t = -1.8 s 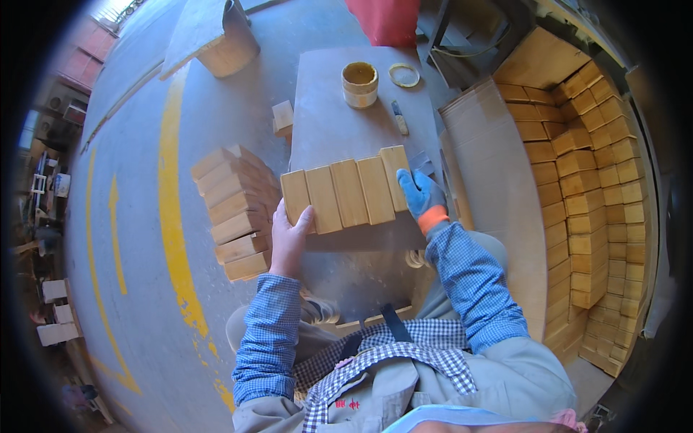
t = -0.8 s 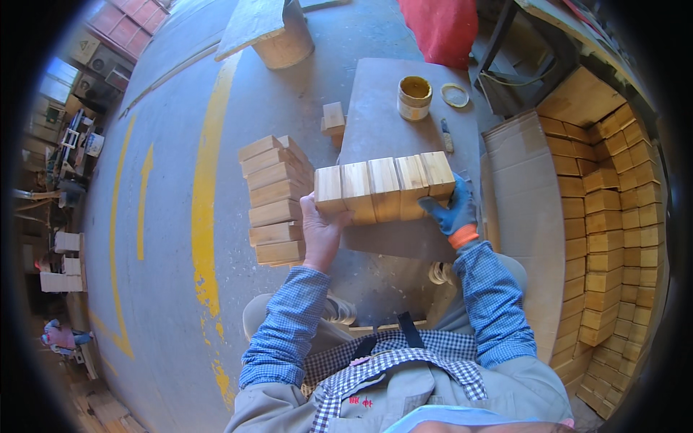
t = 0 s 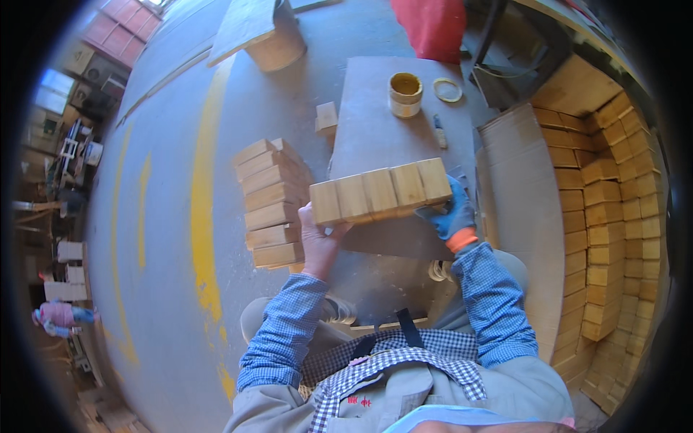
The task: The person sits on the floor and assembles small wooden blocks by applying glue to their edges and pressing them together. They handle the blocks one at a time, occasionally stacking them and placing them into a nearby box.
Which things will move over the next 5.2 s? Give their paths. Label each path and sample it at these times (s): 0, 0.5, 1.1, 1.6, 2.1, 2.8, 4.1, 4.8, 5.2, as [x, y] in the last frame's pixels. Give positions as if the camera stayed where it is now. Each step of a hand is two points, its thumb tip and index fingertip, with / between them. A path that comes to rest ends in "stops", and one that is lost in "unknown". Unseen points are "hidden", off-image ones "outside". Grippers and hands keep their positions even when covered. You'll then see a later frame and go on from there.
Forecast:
single wooden block: [379, 193] [386, 192] [391, 193] [390, 209] [388, 206] [386, 203] [387, 203] [387, 210] [387, 210]
pair of wooden blocks: [339, 200] [343, 200] [347, 200] [350, 215] [349, 213] [348, 209] [348, 208] [340, 201] [340, 201]
pair of wooden blocks: [421, 184] [426, 186] [430, 186] [429, 205] [426, 201] stops
left hand: [350, 223]/[324, 204] [344, 221]/[330, 207] [314, 205]/[331, 198] [326, 218]/[329, 206] [327, 217]/[327, 204] [324, 212]/[327, 201] [322, 213]/[327, 201] [375, 252]/[342, 200] [384, 238]/[346, 192]
right hand: [414, 211]/[435, 177] [459, 181]/[443, 179] [460, 172]/[446, 170] [450, 195]/[448, 190] [449, 200]/[446, 190] [450, 195]/[445, 186] [451, 197]/[445, 188] [393, 247]/[386, 177] [393, 233]/[375, 165]

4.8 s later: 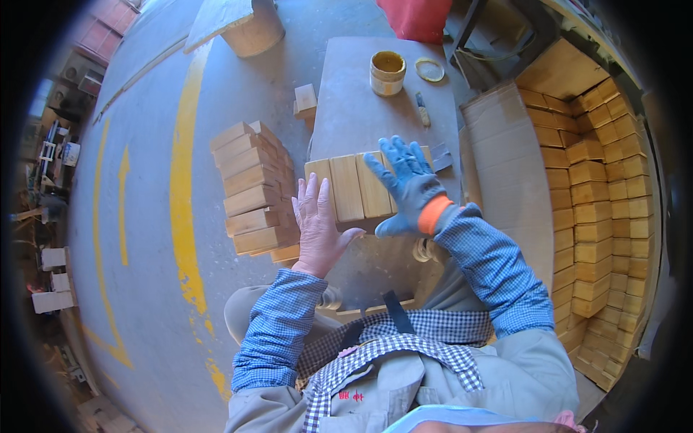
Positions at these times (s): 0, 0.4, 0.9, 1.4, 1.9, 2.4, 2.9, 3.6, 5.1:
single wooden block: [371, 189] [371, 189] [344, 189] [355, 197] [349, 216] [353, 224] [355, 219] [344, 206] [336, 184]
small putty knife: [422, 109] [422, 109] [422, 109] [427, 103] [382, 178] [412, 109] [401, 62] [407, 114] hidden
left hand: [359, 232]/[324, 179] [370, 217]/[328, 171] [309, 185]/[342, 177] [319, 191]/[357, 187] [316, 214]/[350, 208] [319, 220]/[353, 214] [323, 216]/[355, 210] [314, 199]/[351, 195] [302, 180]/[336, 171]
right hand: [379, 226]/[370, 154] [379, 212]/[358, 142] [411, 105]/[419, 99] [422, 111]/[429, 111] [389, 190]/[376, 165] [418, 120]/[412, 108] [406, 65]/[406, 59] [413, 119]/[410, 117] [400, 74]/[391, 73]

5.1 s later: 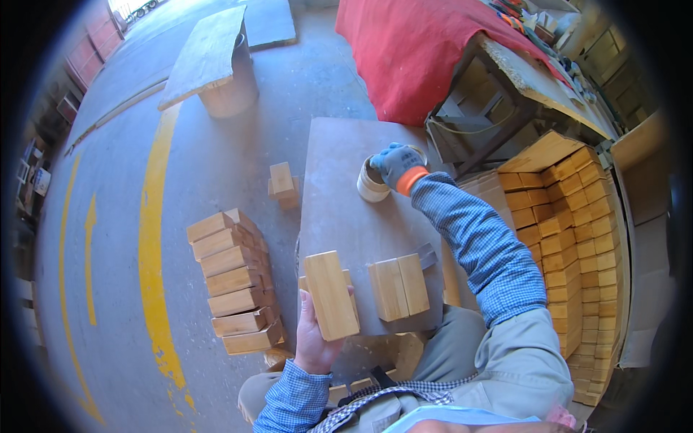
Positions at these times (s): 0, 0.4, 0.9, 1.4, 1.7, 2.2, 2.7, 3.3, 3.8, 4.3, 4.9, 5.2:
single wooden block: [330, 294] [325, 278] [330, 264] [350, 226] [349, 221] [354, 221] hidden hidden hidden hidden hidden hidden
open jar of yellow paste: [374, 182] [374, 182] [374, 182] [374, 182] [374, 182] [374, 182] [390, 189] stops
left hand: [296, 292]/[329, 281] [298, 278]/[332, 267] [305, 266]/[339, 256] [327, 232]/[351, 224] [336, 230]/[347, 222] [340, 237]/[345, 235] [394, 208]/[362, 159] [394, 204]/[369, 174] [396, 204]/[372, 173] stops
right hand: [384, 165]/[375, 162] [387, 167]/[382, 164] [383, 180]/[376, 177] [387, 184]/[379, 179] [383, 185]/[378, 179] [382, 184]/[377, 179] [382, 192]/[374, 186] [383, 185]/[376, 176] [376, 187]/[369, 179] [381, 191]/[371, 183] [384, 195]/[374, 188] [384, 182]/[377, 173]

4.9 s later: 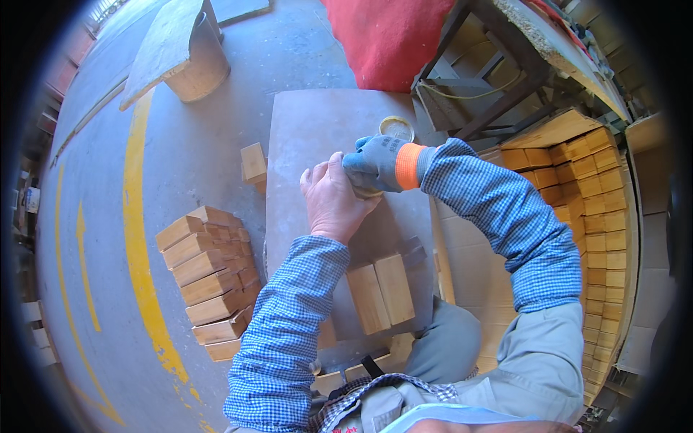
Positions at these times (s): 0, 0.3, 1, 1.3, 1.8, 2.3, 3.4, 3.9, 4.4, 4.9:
small putty knife: hidden hidden hidden hidden [381, 187] [397, 170] hidden hidden [384, 166] [390, 191]
right hand: [361, 182]/[349, 173] [360, 166]/[351, 154] [368, 178]/[361, 170] [367, 177]/[362, 173] [397, 201]/[396, 196] [416, 173]/[408, 163] [369, 174]/[363, 173] [369, 184]/[356, 178] [387, 165]/[381, 158] [408, 212]/[406, 209]

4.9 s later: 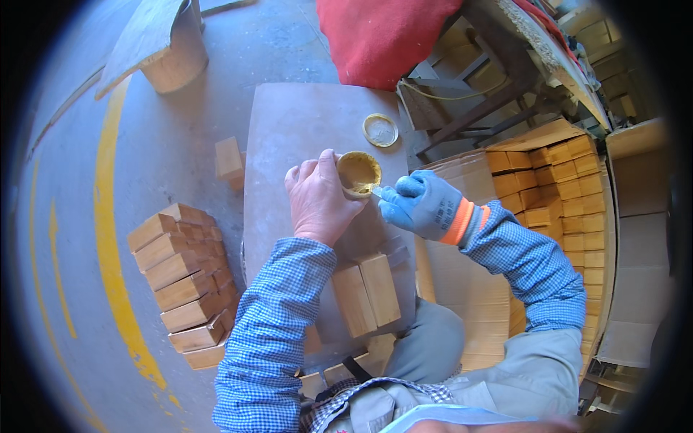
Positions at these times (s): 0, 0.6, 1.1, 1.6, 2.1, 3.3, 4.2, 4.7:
single wooden block: hidden hidden [318, 206] [310, 209] [307, 229] [281, 328] stops
small putty knife: [375, 191] [397, 190] [383, 183] [384, 185] hidden [277, 358] [279, 340] [285, 340]
left hand: [361, 194]/[336, 157] [360, 194]/[335, 157] [344, 243]/[295, 175] [332, 245]/[297, 230] [319, 262]/[285, 245] [295, 354]/[260, 343] stops
right hand: [392, 211]/[391, 209] [404, 192]/[402, 185] [395, 184]/[385, 177] [397, 186]/[391, 183] [363, 216]/[348, 213] [308, 360]/[285, 363] [309, 343]/[282, 344] [313, 343]/[286, 345]

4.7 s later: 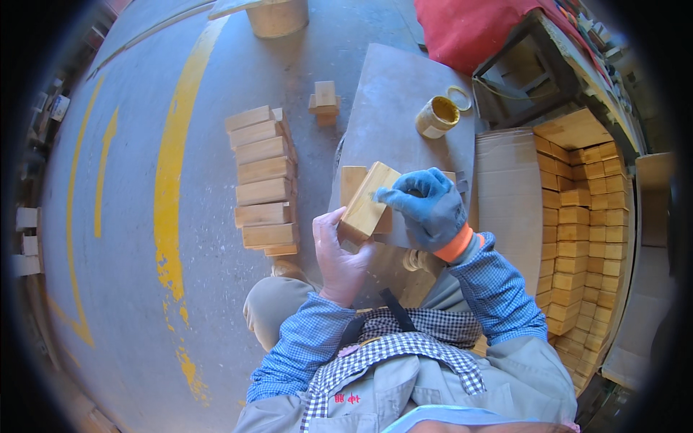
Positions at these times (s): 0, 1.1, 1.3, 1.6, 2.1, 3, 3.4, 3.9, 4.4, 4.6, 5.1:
small putty knife: [377, 196] [380, 187] [385, 183] [380, 183] [378, 188] [377, 191] [371, 201] [366, 221] [369, 204] [375, 189] [381, 170]
left hand: [368, 235]/[346, 211] [370, 237]/[347, 213] [374, 237]/[349, 217] stops
right hand: [395, 209]/[380, 195] [397, 198]/[383, 183] [401, 199]/[389, 180] [394, 202]/[385, 182] [395, 208]/[383, 187] [395, 201]/[383, 190] [394, 218]/[376, 202] [390, 233]/[369, 222] [398, 216]/[378, 203] [398, 197]/[382, 190] [404, 176]/[387, 168]

